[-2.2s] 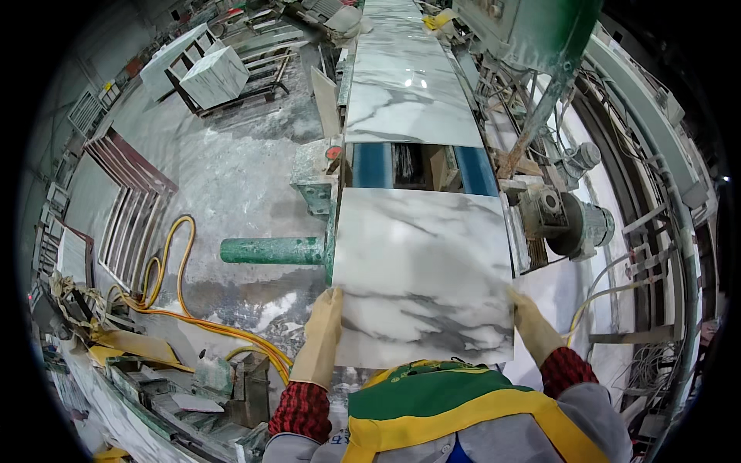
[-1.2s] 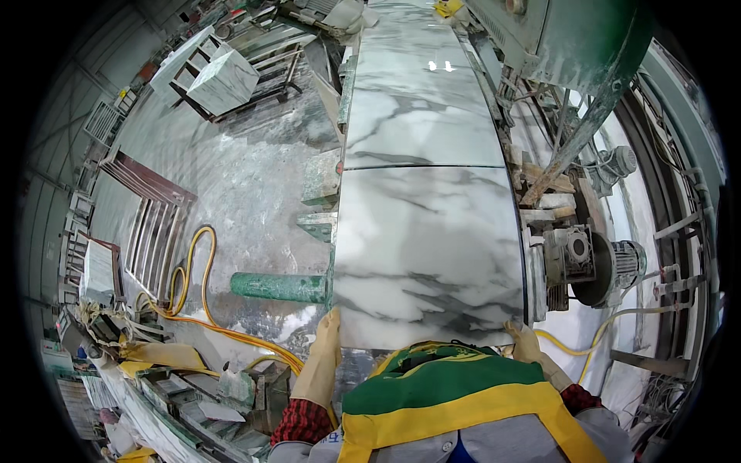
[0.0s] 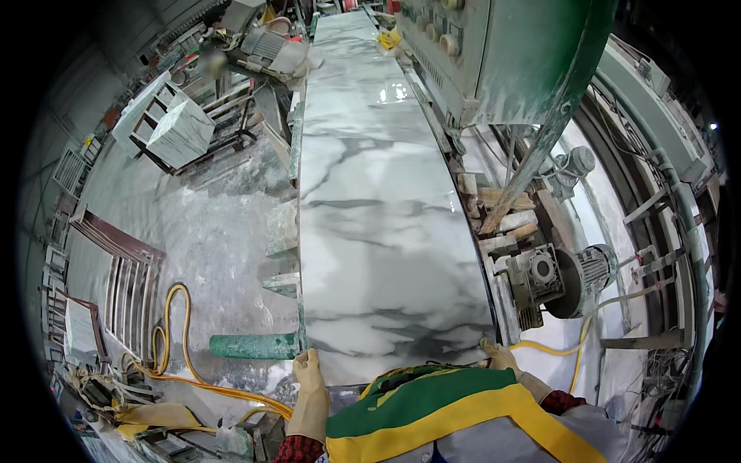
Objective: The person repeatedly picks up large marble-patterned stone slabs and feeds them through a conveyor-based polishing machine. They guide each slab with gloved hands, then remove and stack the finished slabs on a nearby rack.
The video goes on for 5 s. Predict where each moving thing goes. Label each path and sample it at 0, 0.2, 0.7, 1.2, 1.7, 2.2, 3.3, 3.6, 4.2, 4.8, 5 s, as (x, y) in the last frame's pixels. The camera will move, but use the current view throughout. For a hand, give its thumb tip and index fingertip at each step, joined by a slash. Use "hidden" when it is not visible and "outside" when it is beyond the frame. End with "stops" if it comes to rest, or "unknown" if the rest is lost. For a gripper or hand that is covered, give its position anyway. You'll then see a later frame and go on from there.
white marble slab with dark grey veins: (395, 289) (394, 290) (390, 301) (389, 290) (383, 313) (369, 302) (347, 303) stops
left hand: (311, 349)/(310, 351) (311, 344)/(309, 345) (327, 363)/(304, 343) (331, 399)/(321, 382) (334, 409)/(325, 396) (340, 420)/(329, 409) outside outside outside outside outside
right hand: (474, 356)/(481, 339) (470, 357)/(479, 339) (480, 342)/(484, 337) (339, 356)/(324, 336) (425, 337)/(417, 319) (444, 340)/(445, 317) (428, 436)/(425, 429) outside outside outside outside

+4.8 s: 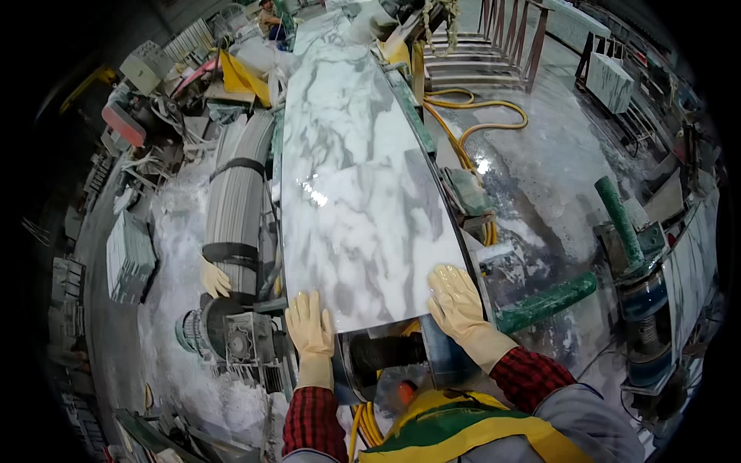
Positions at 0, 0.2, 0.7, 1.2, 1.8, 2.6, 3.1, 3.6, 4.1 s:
white marble slab with mottled grey veins: (370, 237) (377, 236) (380, 235) (380, 244) (380, 244) (380, 251) (381, 254) stops
left hand: (327, 311)/(316, 291) (331, 308)/(319, 288) (337, 309)/(322, 290) (339, 315)/(324, 295) (340, 319)/(325, 300) (339, 325)/(325, 306) (340, 329)/(326, 310) (341, 333)/(327, 314) (343, 337)/(326, 316)
right hand: (434, 299)/(436, 275) (440, 298)/(441, 275) (444, 287)/(441, 273) (441, 272)/(437, 248) (443, 276)/(440, 249) (444, 281)/(440, 257) (446, 284)/(444, 264) (448, 287)/(447, 264) (446, 293)/(447, 266)

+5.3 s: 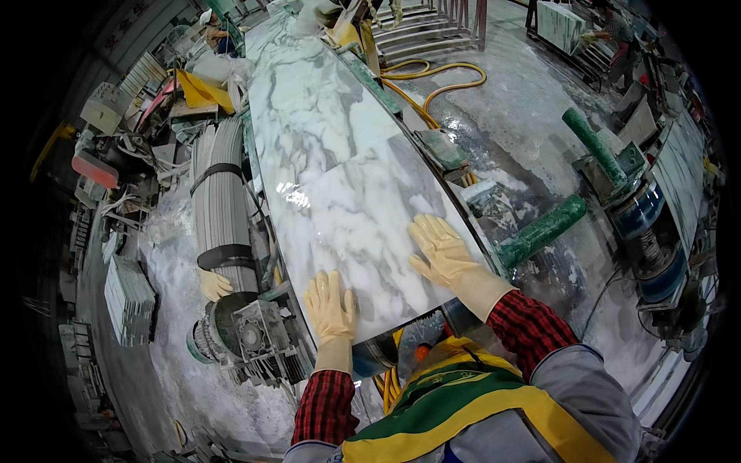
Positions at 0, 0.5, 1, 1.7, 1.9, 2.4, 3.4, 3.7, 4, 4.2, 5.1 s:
white marble slab with mottled grey veins: (368, 234) (372, 238) (371, 246) (372, 249) (375, 247) (377, 245) (380, 259) (379, 260) (380, 263) (380, 266) (391, 279)
left hand: (349, 292)/(331, 271) (351, 295)/(333, 274) (355, 299)/(336, 278) (368, 297)/(347, 270) (384, 275)/(366, 247) (413, 268)/(400, 239) (369, 311)/(358, 284) (375, 313)/(363, 287) (373, 316)/(362, 292) (374, 322)/(364, 298) (383, 322)/(374, 297)
right hand: (414, 259)/(414, 227) (408, 263)/(407, 230) (407, 269)/(402, 238) (441, 272)/(434, 241) (441, 276)/(435, 244) (440, 280)/(434, 248) (452, 285)/(450, 256) (465, 292)/(460, 264) (428, 250)/(426, 221) (413, 217)/(409, 191) (494, 327)/(503, 302)

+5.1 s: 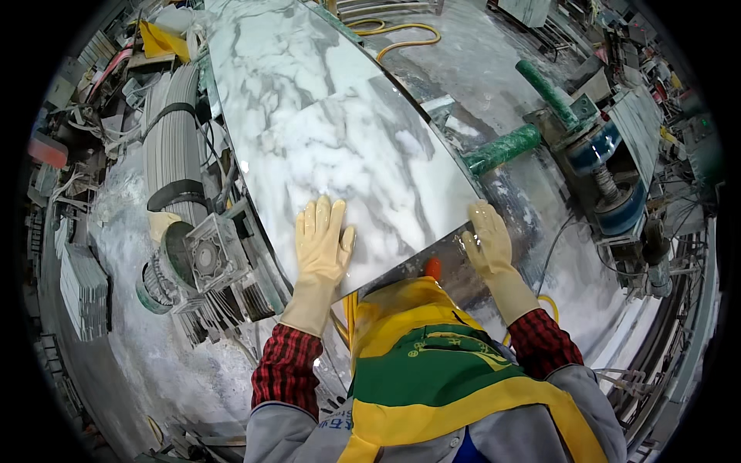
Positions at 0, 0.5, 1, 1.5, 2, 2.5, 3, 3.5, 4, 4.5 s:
white marble slab with mottled grey veins: (357, 183) (354, 187) (361, 191) (364, 192) (366, 190) (366, 191) (365, 194) (358, 194) (359, 201) (394, 206)
left hand: (349, 231)/(339, 203) (353, 234)/(342, 204) (385, 261)/(378, 230) (391, 268)/(385, 238) (394, 274)/(389, 243) (397, 279)/(392, 250) (400, 284)/(396, 257) (399, 288)/(399, 263) (279, 152)/(267, 128) (282, 212)/(273, 220)
right hand: (466, 233)/(472, 206) (433, 229)/(425, 241) (426, 233)/(421, 237) (427, 237)/(423, 247) (428, 242)/(426, 255) (430, 247)/(426, 258) (434, 253)/(433, 267) (432, 267)/(440, 276) (426, 269)/(429, 285) (451, 264)/(431, 269)

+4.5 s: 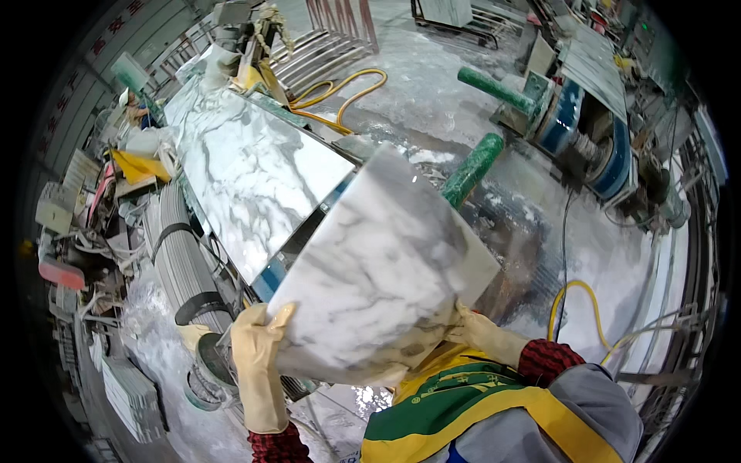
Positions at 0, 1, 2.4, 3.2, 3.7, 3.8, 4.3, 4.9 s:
white marble slab with mottled grey veins: (382, 272) (574, 188) (592, 118) (590, 119) (591, 119) (591, 117) (591, 116) (598, 103)
left hand: (284, 312)/(279, 320) (509, 164)/(500, 183) (534, 121)/(531, 129) (539, 123)/(539, 137) (540, 120)/(537, 134) (540, 120)/(536, 134) (536, 122)/(535, 140) (546, 128)/(542, 148)
right hand: (457, 300)/(442, 309) (615, 198)/(611, 206) (619, 198)/(616, 202) (599, 183)/(590, 186) (597, 181)/(590, 183) (595, 180)/(588, 182) (597, 174)/(587, 181) (592, 141)/(588, 147)

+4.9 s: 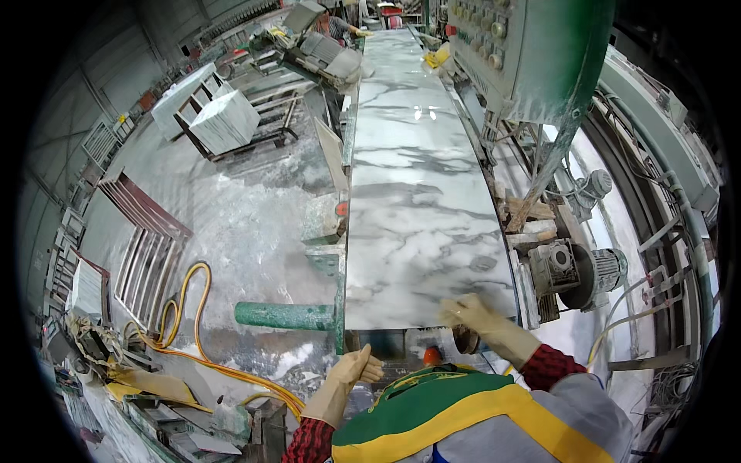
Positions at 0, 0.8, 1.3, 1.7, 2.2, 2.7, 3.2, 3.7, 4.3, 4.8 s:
white marble slab with mottled grey veins: (426, 245) (422, 247) (420, 247) (423, 247) (414, 208) stops
left hand: (367, 343)/(378, 363) (341, 396)/(353, 401) (339, 432)/(348, 430) outside outside outside outside outside outside outside
right hand: (441, 310)/(440, 317) (452, 301)/(444, 290) (472, 300)/(468, 281) (465, 299)/(462, 278) (466, 310)/(469, 293) outside outside outside outside outside

